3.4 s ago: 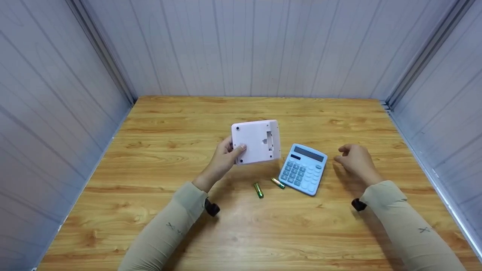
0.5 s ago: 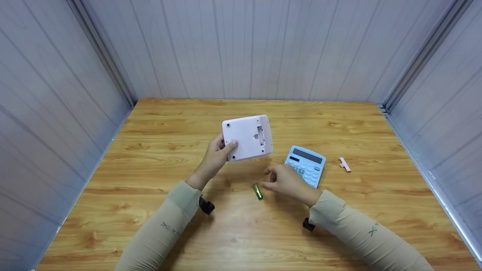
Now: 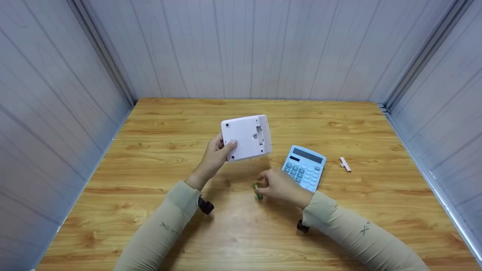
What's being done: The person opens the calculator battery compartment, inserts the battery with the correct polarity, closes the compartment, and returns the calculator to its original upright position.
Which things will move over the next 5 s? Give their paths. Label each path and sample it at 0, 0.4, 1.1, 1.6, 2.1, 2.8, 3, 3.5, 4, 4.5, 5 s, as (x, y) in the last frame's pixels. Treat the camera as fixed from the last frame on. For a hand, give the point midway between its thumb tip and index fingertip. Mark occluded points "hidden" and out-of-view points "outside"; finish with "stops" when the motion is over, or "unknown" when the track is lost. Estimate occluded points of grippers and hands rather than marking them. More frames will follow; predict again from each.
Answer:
pink calculator: (246, 138) (246, 138) (248, 138) (248, 138) (247, 139) (249, 139) (249, 139) (248, 140) (251, 141) (253, 142) (256, 145)
green and gold battery: (258, 191) (257, 191) (256, 189) (255, 190) (258, 182) (265, 168) (267, 164) (271, 158) (273, 152) (277, 146) (275, 144)
left hand: (233, 136) (234, 136) (235, 136) (235, 137) (235, 136) (236, 137) (236, 138) (236, 138) (239, 139) (241, 140) (244, 142)
right hand: (254, 186) (252, 190) (251, 191) (251, 191) (254, 182) (260, 168) (263, 165) (266, 158) (268, 152) (271, 146) (272, 141)

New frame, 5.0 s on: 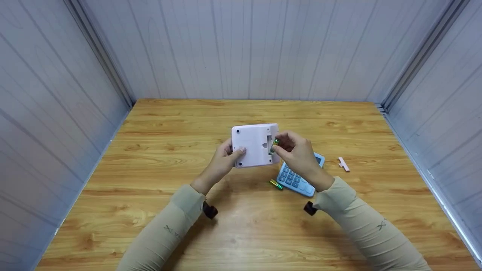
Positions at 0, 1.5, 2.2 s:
right hand: (271, 142) (273, 140) (278, 135)

